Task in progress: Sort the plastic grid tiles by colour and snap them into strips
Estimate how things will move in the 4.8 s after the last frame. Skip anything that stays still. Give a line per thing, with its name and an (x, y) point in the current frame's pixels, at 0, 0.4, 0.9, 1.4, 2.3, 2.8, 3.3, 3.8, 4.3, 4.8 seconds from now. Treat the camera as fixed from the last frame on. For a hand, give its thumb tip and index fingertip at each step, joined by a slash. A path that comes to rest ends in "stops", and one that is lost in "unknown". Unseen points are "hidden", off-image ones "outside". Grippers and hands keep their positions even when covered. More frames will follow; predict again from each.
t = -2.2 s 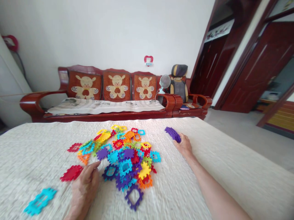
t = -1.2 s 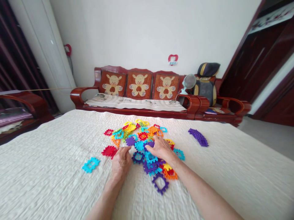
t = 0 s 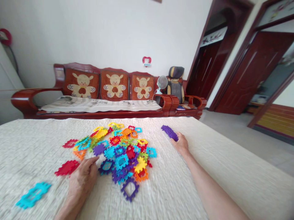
solid purple tile: (133, 158) (133, 158) (133, 158) (133, 160) (159, 144) (161, 141) (176, 138) (175, 138) hidden hidden
purple open-frame tile: hidden hidden hidden hidden (131, 163) (131, 163) (131, 163) (131, 163) (131, 163) (133, 155)
right hand: (172, 138)/(176, 133) (171, 138)/(176, 132) (141, 156)/(134, 154) (141, 156)/(132, 153) (164, 142)/(159, 137) (162, 144)/(159, 136) (173, 138)/(178, 133) (172, 138)/(178, 132) (136, 165)/(131, 155) (139, 159)/(135, 149)

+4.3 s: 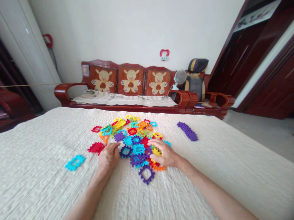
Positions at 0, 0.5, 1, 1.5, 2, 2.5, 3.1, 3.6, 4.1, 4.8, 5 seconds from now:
purple open-frame tile: (147, 153) (149, 145) (173, 137) (176, 134) (194, 136) (197, 138) hidden hidden hidden hidden hidden
left hand: (116, 148)/(120, 144) (116, 148)/(120, 144) (116, 148)/(120, 145) (116, 148)/(120, 145) (117, 148)/(119, 145) (116, 147)/(120, 144) (116, 148)/(120, 144) (118, 148)/(121, 145) (118, 148)/(121, 144) (122, 147)/(123, 145) (125, 149)/(125, 144)
right hand: (152, 155)/(148, 145) (155, 150)/(151, 141) (173, 139)/(172, 132) (174, 136)/(176, 129) (192, 138)/(197, 131) (175, 139)/(173, 132) (138, 159)/(136, 152) (139, 163)/(136, 153) (147, 154)/(142, 150) (144, 155)/(140, 148) (143, 155)/(140, 147)

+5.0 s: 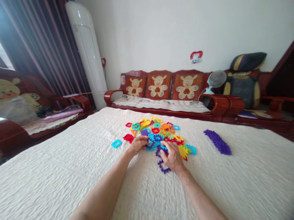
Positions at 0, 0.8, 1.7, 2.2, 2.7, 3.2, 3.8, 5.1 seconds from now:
purple open-frame tile: (160, 151) (158, 146) (208, 156) (207, 157) (227, 151) (227, 149) (226, 150) hidden
purple open-frame tile: (149, 142) (150, 149) stops
left hand: (149, 142)/(149, 139) (139, 142)/(144, 139) stops
right hand: (162, 150)/(160, 143) (164, 145)/(160, 142) (212, 154)/(203, 146) (207, 161)/(207, 152) (223, 152)/(229, 147) (223, 150)/(229, 146) (222, 151)/(228, 144) (165, 151)/(162, 148)

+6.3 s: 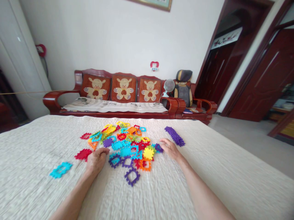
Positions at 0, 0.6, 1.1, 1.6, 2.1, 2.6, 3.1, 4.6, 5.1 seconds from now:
purple plastic grid tile: (158, 148) (177, 137) (182, 142) (181, 142) (180, 141) (180, 144) hidden hidden hidden
purple open-frame tile: (128, 162) (128, 162) (128, 162) (128, 162) (128, 162) (128, 162) (128, 161) (149, 145) (148, 144)
right hand: (162, 145)/(159, 142) (175, 140)/(178, 133) (180, 143)/(185, 137) (178, 143)/(184, 138) (177, 142)/(183, 138) (154, 145)/(152, 143) (134, 164)/(128, 164) (155, 143)/(152, 140) (145, 146)/(151, 142)

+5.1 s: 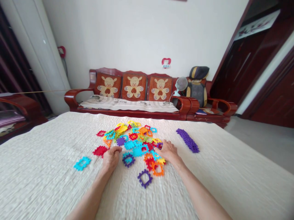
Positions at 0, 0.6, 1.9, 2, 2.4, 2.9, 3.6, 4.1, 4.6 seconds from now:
purple open-frame tile: (159, 146) (185, 147) (197, 149) stops
solid purple tile: (121, 141) (121, 141) (121, 141) (121, 141) (121, 141) (121, 141) (121, 141) (121, 139) (144, 145)
left hand: (117, 152)/(122, 149) (116, 153)/(120, 151) (115, 153)/(118, 151) (116, 153)/(118, 151) (115, 153)/(118, 151) (116, 153)/(120, 151) (116, 152)/(123, 146) (121, 144)/(124, 138) (143, 151)/(145, 141)
right hand: (156, 148)/(162, 143) (182, 148)/(186, 141) (193, 150)/(198, 143) stops

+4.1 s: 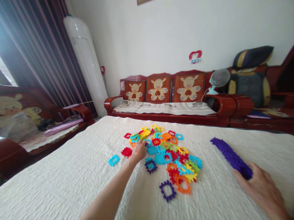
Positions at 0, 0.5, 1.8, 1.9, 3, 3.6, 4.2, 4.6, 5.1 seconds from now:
solid purple tile: (144, 144) (167, 154) (198, 159) (211, 166) (217, 166) (248, 173) (246, 173) (240, 172) (240, 172)
left hand: (144, 148)/(147, 144) (165, 161)/(168, 149) (143, 154)/(148, 152) (143, 154)/(148, 152) (143, 154)/(146, 152) (143, 154)/(146, 152) (144, 153)/(148, 152) (141, 152)/(146, 150) (139, 151)/(144, 148)
right hand: (235, 167)/(246, 160) (235, 167)/(244, 160) (198, 164)/(198, 152) (212, 171)/(210, 157) (214, 169)/(218, 159) (243, 175)/(253, 166) (240, 173)/(251, 166) (192, 172)/(186, 168) (176, 202)/(162, 185)

